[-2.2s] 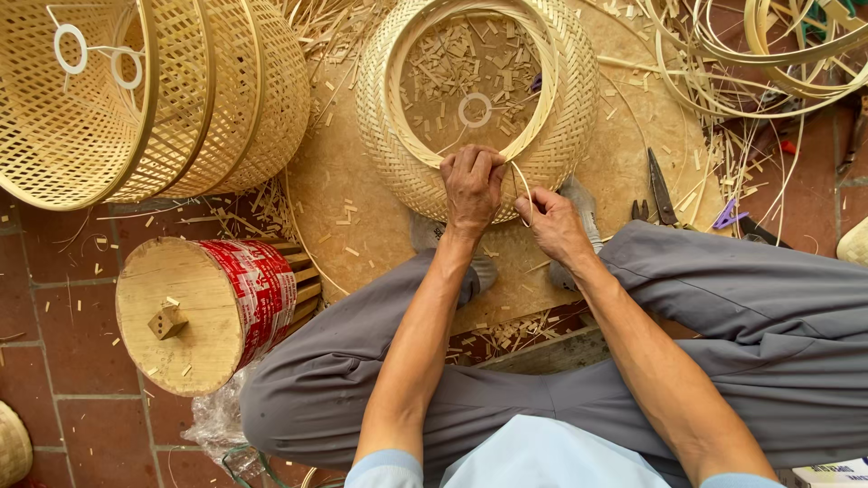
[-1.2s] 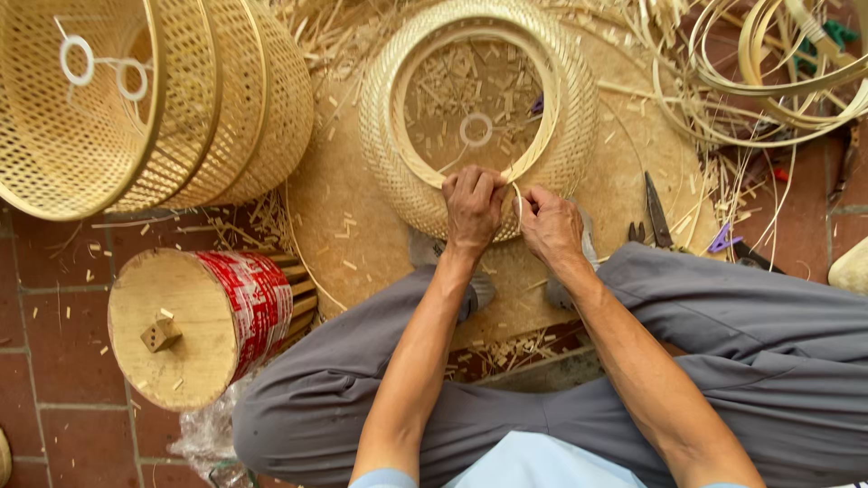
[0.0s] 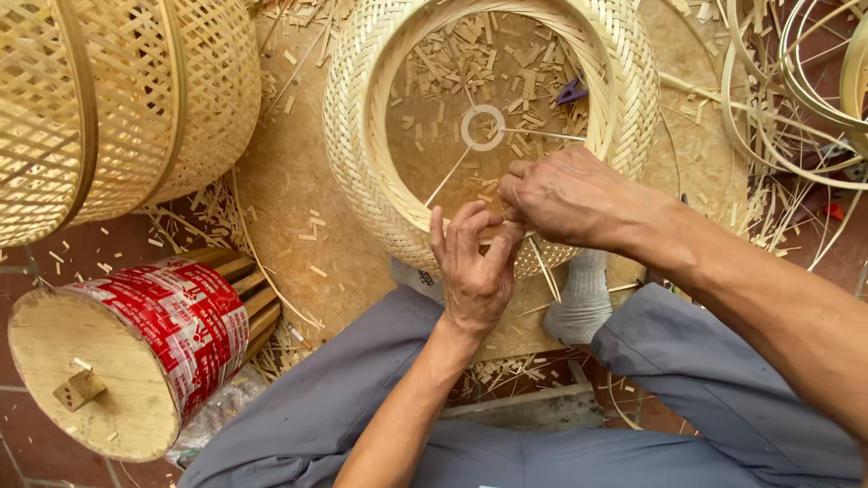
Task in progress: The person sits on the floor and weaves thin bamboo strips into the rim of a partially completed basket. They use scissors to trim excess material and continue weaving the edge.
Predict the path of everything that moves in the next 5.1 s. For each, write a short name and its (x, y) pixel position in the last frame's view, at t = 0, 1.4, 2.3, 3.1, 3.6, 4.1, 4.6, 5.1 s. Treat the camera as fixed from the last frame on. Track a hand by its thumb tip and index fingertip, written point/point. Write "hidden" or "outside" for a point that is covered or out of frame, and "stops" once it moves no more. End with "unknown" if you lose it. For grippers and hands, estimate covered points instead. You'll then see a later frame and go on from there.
woven bamboo basket with rim: (491, 119) (488, 126) (488, 129) (466, 143) (477, 143) (478, 139) (485, 134) (493, 142)
thin bamboo binding strip: (545, 268) (528, 236) hidden (546, 286) (530, 193) (530, 191) (514, 200) (533, 280)
left hand: (520, 234)/(516, 228) (516, 230)/(514, 223) (503, 226)/(502, 214) (517, 226)/(514, 212) (516, 225)/(509, 212) (520, 222)/(514, 209) (517, 218)/(510, 195) (521, 216)/(514, 193)
right hand: (512, 207)/(531, 200) (502, 194)/(518, 188) (441, 236)/(462, 235) (563, 326)/(558, 296) (529, 147)/(533, 151) (533, 149)/(537, 153) (536, 231)/(551, 222) (533, 253)/(537, 240)

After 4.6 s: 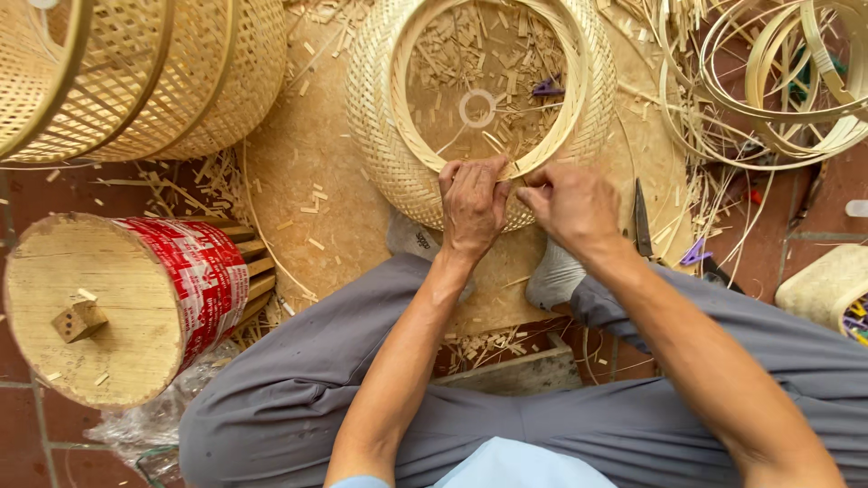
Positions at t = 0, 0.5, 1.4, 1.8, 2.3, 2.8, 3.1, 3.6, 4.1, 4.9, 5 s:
woven bamboo basket with rim: (481, 98) (484, 98) (488, 85) (479, 91) (486, 87) (494, 82) (499, 90) (500, 89) (506, 75) stops
thin bamboo binding strip: (505, 160) (521, 235) (523, 201) (543, 187) (508, 180) (526, 168) (535, 180) (542, 186) (549, 174) (552, 166) (560, 168)
left hand: (507, 174)/(502, 150) (510, 174)/(506, 148) (514, 159)/(514, 152) (514, 158)/(515, 152) (508, 159)/(511, 149) (510, 169)/(523, 155) (515, 178)/(528, 158) (520, 178)/(536, 159) (517, 163)/(539, 146) (539, 174)/(540, 150) (538, 171)/(541, 152)
right hand: (523, 190)/(535, 184) (520, 213)/(522, 205) (530, 238)/(527, 248) (580, 185)/(574, 187) (498, 193)/(488, 199) (522, 159)/(512, 169) (563, 162)/(574, 144) (581, 145)/(590, 145) (538, 185)/(529, 203) (574, 158)/(570, 159) (586, 146)/(594, 133)

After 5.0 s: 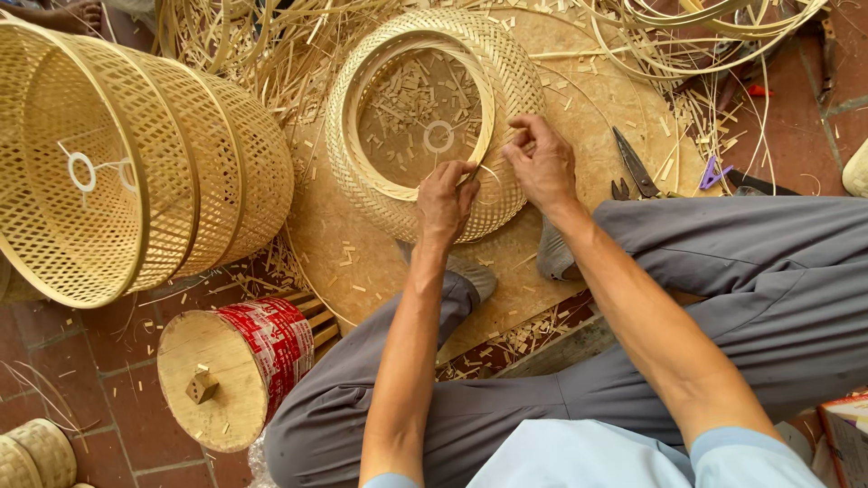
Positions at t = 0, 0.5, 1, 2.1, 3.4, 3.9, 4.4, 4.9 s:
woven bamboo basket with rim: (435, 125) (434, 131) (430, 137) (409, 151) stops
thin bamboo binding strip: (492, 172) (493, 153) (512, 156) (487, 183) (501, 160) (497, 166) (491, 175) (454, 199)
large brass-handled scissors: (636, 167) hidden hidden (628, 217) (609, 144) (629, 121) (626, 180) (541, 221)
left hand: (477, 181)/(471, 166) (464, 183)/(469, 170) (470, 176)/(462, 165) (473, 216)/(461, 188) (539, 160)/(535, 151) (528, 176)/(527, 149) (482, 183)/(475, 177) (454, 221)/(458, 218)
right hand: (502, 147)/(505, 135) (516, 130)/(524, 129) (555, 159)/(577, 103) (637, 231)/(664, 216) (628, 179)/(640, 142) (640, 163)/(662, 130) (626, 194)/(626, 202) (563, 235)/(560, 249)

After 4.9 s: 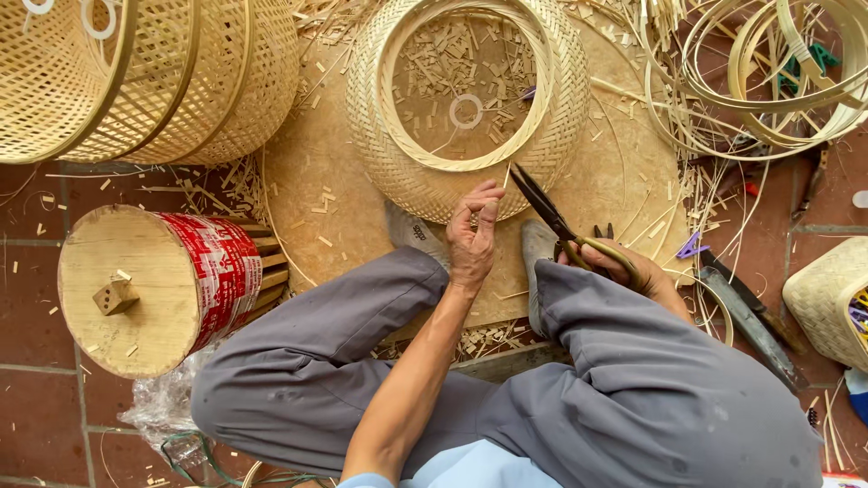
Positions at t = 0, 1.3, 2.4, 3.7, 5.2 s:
woven bamboo basket with rim: (468, 103) (468, 103) (496, 81) (141, 421) (160, 465)
large brass-handled scissors: (567, 233) (576, 226) (724, 347) stops
woven bamboo basket without top rim: (92, 79) (92, 79) (92, 79) (92, 79) outside
left hand: (495, 203)/(498, 201) (497, 209)/(499, 209) (496, 108)/(492, 109) (99, 413)/(108, 414) outside
right hand: (585, 257)/(570, 267) (597, 248)/(579, 254) (670, 232)/(675, 228) unknown

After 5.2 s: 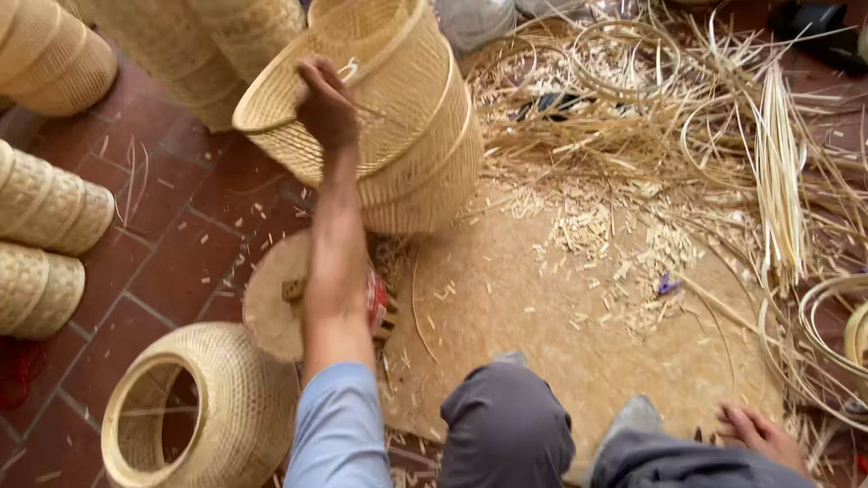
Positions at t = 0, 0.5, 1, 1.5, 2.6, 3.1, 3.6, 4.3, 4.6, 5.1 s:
woven bamboo basket without top rim: (346, 95) (479, 107) (609, 308) (600, 323) (600, 323) (580, 307) (606, 323) (606, 323) (587, 315) (580, 312)
bamboo hoop: hidden hidden hidden hidden outside outside (771, 446) (651, 316) (674, 316) (654, 313)
left hand: (318, 74)/(341, 83) (301, 28)/(315, 40) (472, 289)/(484, 289) (506, 353)/(507, 356) (586, 388)/(591, 375) (547, 354)/(550, 343) (645, 374)/(660, 311) (582, 360)/(587, 350) (583, 374)/(580, 359) (563, 370)/(575, 356)
right hand: (730, 406)/(719, 404) (741, 329)/(762, 310) (584, 397)/(605, 374) (572, 377)/(579, 348) (676, 432)/(678, 429) outside outside (659, 404)/(664, 391) (658, 380)/(670, 372) (636, 383)/(647, 374)

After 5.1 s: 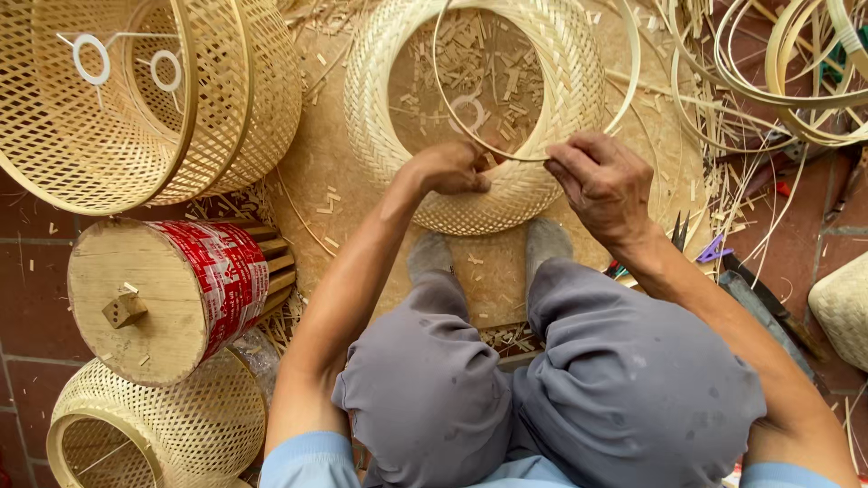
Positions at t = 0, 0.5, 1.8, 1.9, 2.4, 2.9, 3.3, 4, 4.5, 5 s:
woven bamboo basket without top rim: (475, 108) (481, 119) (485, 113) (486, 109) (490, 103) (504, 99) (502, 99) (496, 107) (489, 104) (488, 110)
bamboo hoop: (536, 65) (514, 74) (481, 93) (480, 92) (481, 85) (499, 78) (494, 79) (490, 93) (485, 91) (483, 88)
left hand: (483, 185)/(493, 160) (504, 194)/(513, 160) (490, 196)/(489, 186) (490, 195)/(489, 186) (492, 191)/(495, 175) (471, 182)/(472, 173) (474, 182)/(470, 175) (477, 194)/(469, 188) (478, 189)/(469, 184) (473, 186)/(466, 181)
right hand: (548, 163)/(553, 147) (535, 166)/(540, 152) (544, 173)/(530, 140) (559, 160)/(540, 131) (551, 160)/(546, 140) (545, 162)/(545, 150) (547, 161)/(545, 150) (546, 172)/(546, 164) (547, 164)/(546, 156) (542, 161)/(543, 154)

